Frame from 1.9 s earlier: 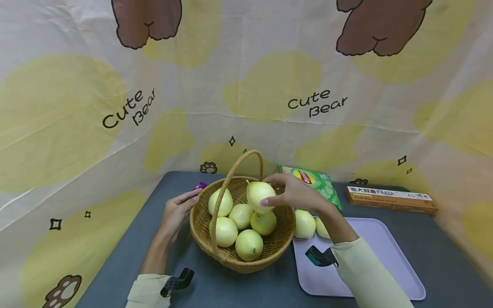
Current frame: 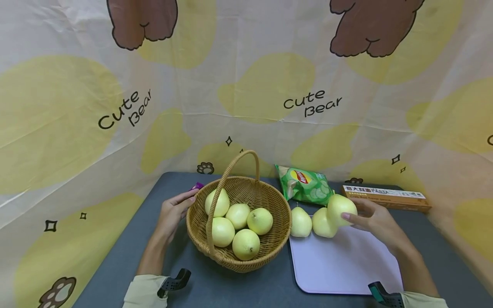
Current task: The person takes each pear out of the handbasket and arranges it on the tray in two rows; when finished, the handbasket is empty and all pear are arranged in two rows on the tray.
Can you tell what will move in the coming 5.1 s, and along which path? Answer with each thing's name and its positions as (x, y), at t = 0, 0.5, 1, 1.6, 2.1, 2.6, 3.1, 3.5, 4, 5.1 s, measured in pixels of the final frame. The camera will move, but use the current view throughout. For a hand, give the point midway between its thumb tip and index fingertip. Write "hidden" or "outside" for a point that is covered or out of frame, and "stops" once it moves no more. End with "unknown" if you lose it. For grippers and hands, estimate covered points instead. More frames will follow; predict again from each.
pale yellow pear: (341, 210) (351, 212) (350, 220) stops
right hand: (343, 207) (353, 209) (353, 216) (352, 219) (355, 216) (353, 205) (316, 199) (289, 191) (262, 182) (224, 180)

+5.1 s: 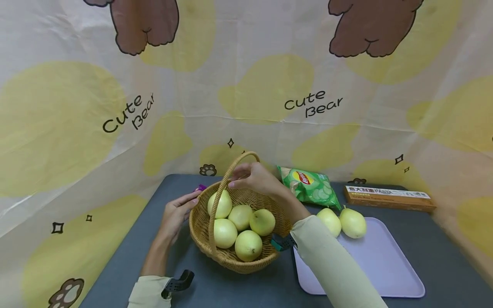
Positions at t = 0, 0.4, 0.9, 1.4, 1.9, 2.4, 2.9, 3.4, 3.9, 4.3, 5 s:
pale yellow pear: (220, 204) (220, 204) (220, 204) (220, 204) (218, 204) (220, 204) (224, 204) (231, 203) (251, 204) (279, 206) (318, 209)
right hand: (226, 181) (222, 186) (220, 191) (219, 198) (216, 201) (217, 203) (219, 199) (228, 200) (250, 199) (278, 200) (318, 201)

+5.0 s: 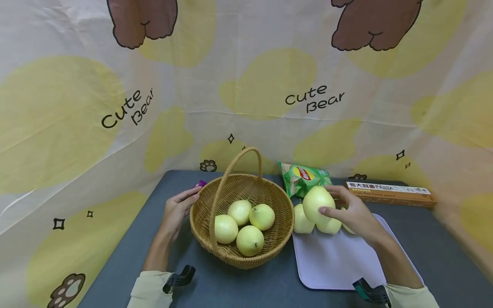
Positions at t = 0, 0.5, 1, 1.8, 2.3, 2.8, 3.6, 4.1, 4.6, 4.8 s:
pale yellow pear: (319, 205) (339, 206) (354, 204) (379, 208) (381, 216) stops
right hand: (319, 198) (339, 198) (355, 196) (378, 200) (384, 208) (379, 212) (382, 211) (384, 203) (357, 196) (343, 197)

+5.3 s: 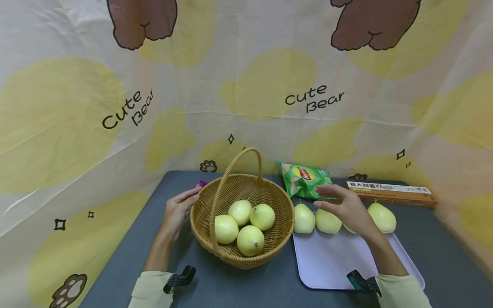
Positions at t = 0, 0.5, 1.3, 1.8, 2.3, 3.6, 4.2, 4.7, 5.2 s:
pale yellow pear: (225, 229) (225, 229) (225, 229) (225, 229) (225, 229) (225, 230) (226, 235) (227, 221) (240, 213)
right hand: (313, 196) (284, 190) (235, 188) (218, 196) (209, 204) (218, 228) (216, 237) (219, 220) (235, 209)

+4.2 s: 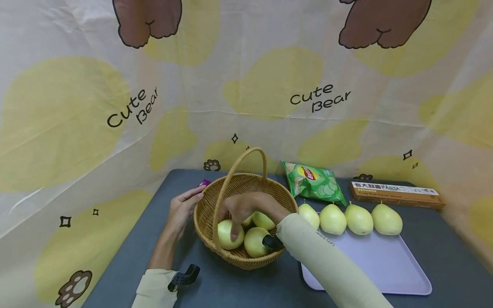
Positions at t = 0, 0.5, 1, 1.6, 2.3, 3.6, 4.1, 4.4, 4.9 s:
pale yellow pear: (230, 234) (231, 221) (244, 213) (268, 209) (302, 207) (316, 254) (316, 262) stops
right hand: (220, 237) (223, 220) (239, 209) (266, 202) (302, 201) (315, 247) (316, 254) stops

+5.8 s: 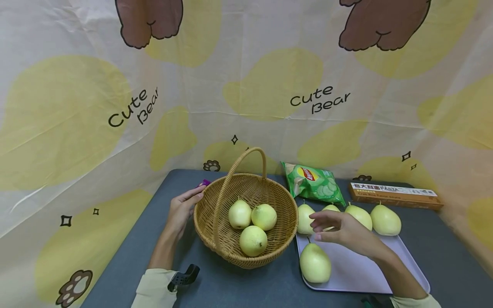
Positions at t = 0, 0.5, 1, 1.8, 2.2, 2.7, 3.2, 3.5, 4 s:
right hand: (310, 226) (295, 216) (279, 204) (249, 188) (243, 190) (247, 203) (254, 211) stops

